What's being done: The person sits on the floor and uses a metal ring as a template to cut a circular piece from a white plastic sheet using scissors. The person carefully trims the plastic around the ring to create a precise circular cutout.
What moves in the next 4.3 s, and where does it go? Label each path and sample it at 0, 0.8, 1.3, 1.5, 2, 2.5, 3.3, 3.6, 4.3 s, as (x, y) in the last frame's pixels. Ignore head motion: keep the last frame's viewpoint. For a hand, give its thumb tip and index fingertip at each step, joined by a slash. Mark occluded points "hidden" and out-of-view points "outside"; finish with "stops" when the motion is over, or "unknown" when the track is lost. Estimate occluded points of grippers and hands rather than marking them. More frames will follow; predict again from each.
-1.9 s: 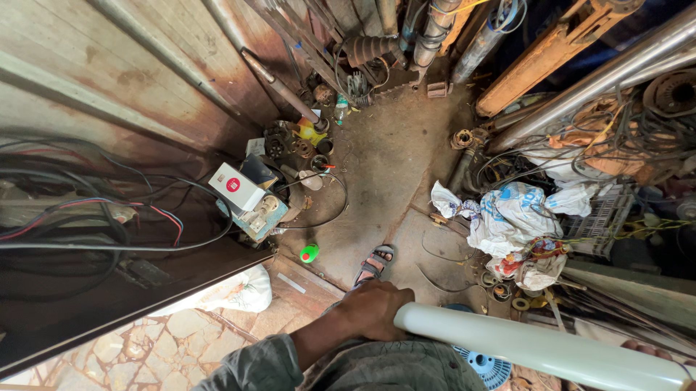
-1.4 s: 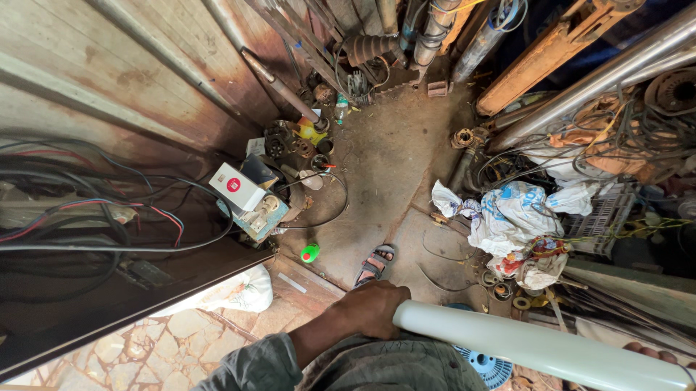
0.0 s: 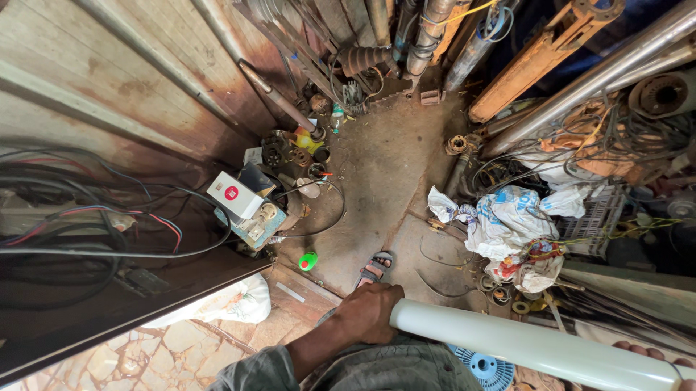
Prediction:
large white plastic sheet: (538, 348) (550, 351) (548, 354) (552, 359) (545, 373) outside outside outside outside
left hand: (391, 329)/(395, 301) (396, 329)/(402, 303) (396, 333)/(400, 307) (398, 336)/(403, 308) (392, 338)/(398, 312) (396, 337)/(408, 314) outside (434, 321)/(452, 327) (589, 372)/(568, 373)
right hand: (676, 364)/(679, 351) outside outside outside outside/(681, 379) outside outside outside outside

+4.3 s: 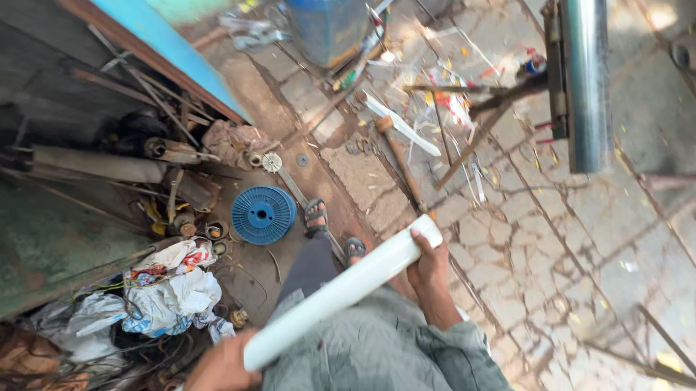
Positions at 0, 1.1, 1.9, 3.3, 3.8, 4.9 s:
large white plastic sheet: (343, 293) (290, 100) outside outside outside outside
left hand: (258, 372)/(265, 340) (260, 177)/(242, 161) outside outside outside outside
right hand: (415, 236)/(417, 225) (575, 168)/(575, 170) outside outside outside/(480, 5) outside

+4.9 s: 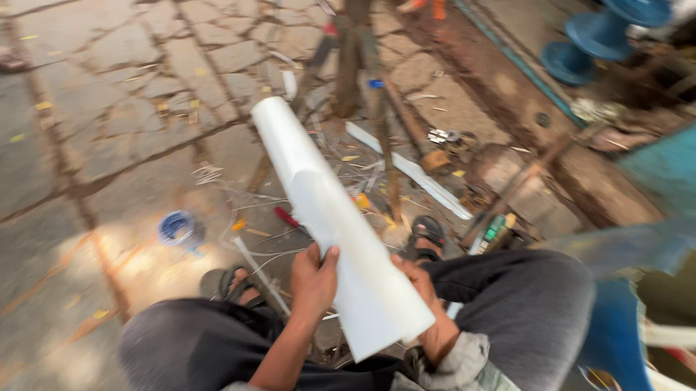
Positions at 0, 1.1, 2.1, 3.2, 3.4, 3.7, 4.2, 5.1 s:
large white plastic sheet: (339, 234) (481, 269) (452, 223) (532, 198) (535, 224) (515, 228) (481, 210) (455, 180)
metal ring with bolt holes: hidden hidden hidden hidden (445, 150) (445, 153) (497, 134) (439, 215)
left hand: (334, 249)/(330, 259) (418, 273)/(415, 258) (372, 225)/(354, 197) (453, 258)/(469, 245) (449, 258)/(459, 246) (435, 259)/(439, 248) (420, 241)/(420, 243) (377, 220)/(382, 207)
right hand: (395, 260)/(374, 268) (567, 301)/(553, 298) (546, 251)/(570, 237) (429, 150)/(433, 140) (447, 168)/(452, 174) (448, 165)/(445, 163) (504, 143)/(500, 145) (438, 238)/(442, 223)

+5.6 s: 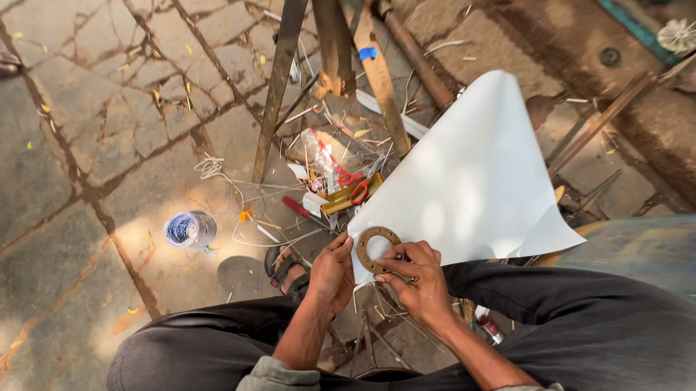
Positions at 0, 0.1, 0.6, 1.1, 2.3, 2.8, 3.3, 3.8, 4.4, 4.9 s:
large white plastic sheet: (473, 185) (471, 183) (473, 180) (469, 184) (469, 182) (469, 186) (465, 186) (458, 187) (422, 159) (401, 155)
metal ring with bolt holes: (380, 250) (378, 250) (378, 252) (373, 250) (372, 256) (371, 257) (369, 258) (371, 255) (383, 236) (365, 218)
red-handled scissors: (358, 184) (358, 184) (358, 184) (358, 184) (358, 184) (358, 184) (358, 184) (358, 184) (350, 182) (346, 224)
left hand: (350, 237)/(365, 225) (351, 238)/(364, 225) (367, 252)/(371, 227) (363, 250)/(367, 227) (356, 244)/(363, 228) (354, 244)/(362, 228) (377, 256)/(368, 242) (387, 255)/(381, 240) (390, 242)/(387, 232) (377, 226)/(369, 217)
right hand: (380, 281)/(378, 263) (378, 283)/(377, 264) (376, 287)/(375, 263) (391, 270)/(389, 288) (392, 270)/(392, 278) (390, 273)/(389, 276) (390, 272)/(387, 276) (384, 287)/(382, 278) (356, 195)/(366, 194) (372, 246)/(375, 248)

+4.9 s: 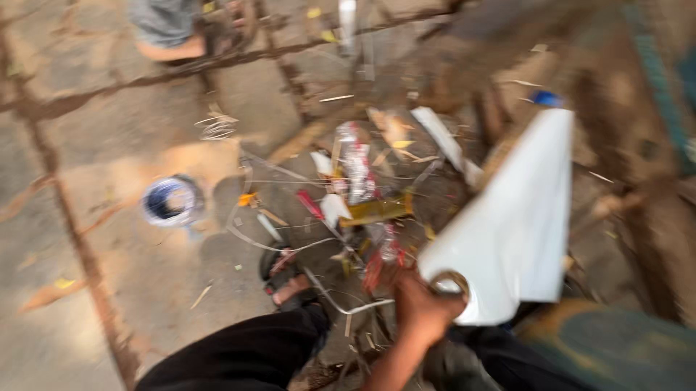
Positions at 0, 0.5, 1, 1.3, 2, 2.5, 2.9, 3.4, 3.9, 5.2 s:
large white plastic sheet: (511, 234) (526, 264) (553, 275) (551, 280) (558, 277) (556, 280) (557, 290) (544, 296) (530, 289) (522, 266)
metal ring with bolt holes: (448, 291) (442, 290) (441, 300) (441, 301) (439, 308) (442, 316) (442, 328) (430, 336) (410, 331) (403, 331)
red-handled scissors: (384, 264) outside outside outside outside outside outside outside outside (469, 329)
left hand: (458, 304)/(444, 286) (461, 292)/(441, 268) (462, 308)/(449, 276) (460, 308)/(445, 277) (460, 316)/(441, 285) (461, 323)/(441, 297) (462, 336)/(447, 308) (451, 343)/(436, 318) (429, 337)/(419, 315) (416, 339)/(408, 318)
right hand: (390, 286)/(390, 287) outside outside outside (441, 389)/outside (444, 386)/outside (442, 381)/outside (437, 375)/outside (491, 367)/(477, 390) (474, 353)/(486, 328)

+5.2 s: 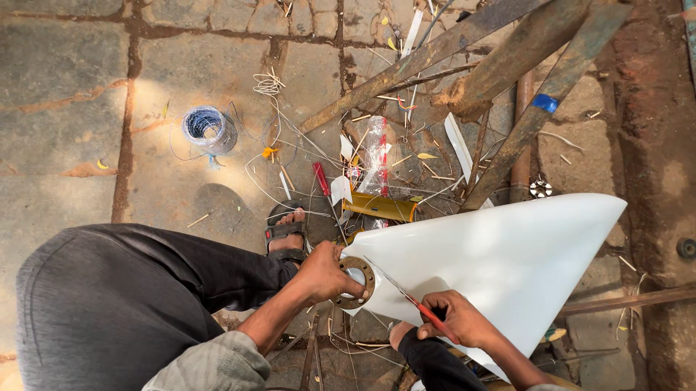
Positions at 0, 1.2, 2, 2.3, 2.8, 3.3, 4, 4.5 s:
large white plastic sheet: (489, 266) (496, 286) (501, 301) stops
metal ring with bolt holes: (352, 282) (363, 298) (349, 293) (363, 313) (373, 321) (373, 317) (349, 288) (347, 286)
red-handled scissors: (413, 301) (411, 299) (395, 336) (424, 321) (431, 324) (430, 320) (382, 335) (380, 332)
small white plastic cutout: hidden hidden (357, 303) (366, 307) (375, 319) (376, 313) (354, 285) (350, 282)
left hand: (361, 292)/(362, 274) (371, 314)/(373, 289) (369, 310)/(373, 274) (381, 330)/(383, 304) (383, 318)/(387, 307) (394, 333)/(391, 314) (369, 294)/(372, 274) (368, 292)/(369, 275)
right hand: (415, 337)/(438, 323) (406, 324)/(425, 317) (375, 366)/(380, 361) (385, 344)/(392, 326) (390, 348)/(393, 335) (390, 341)/(393, 334) (356, 365)/(369, 362) (352, 360)/(374, 367)

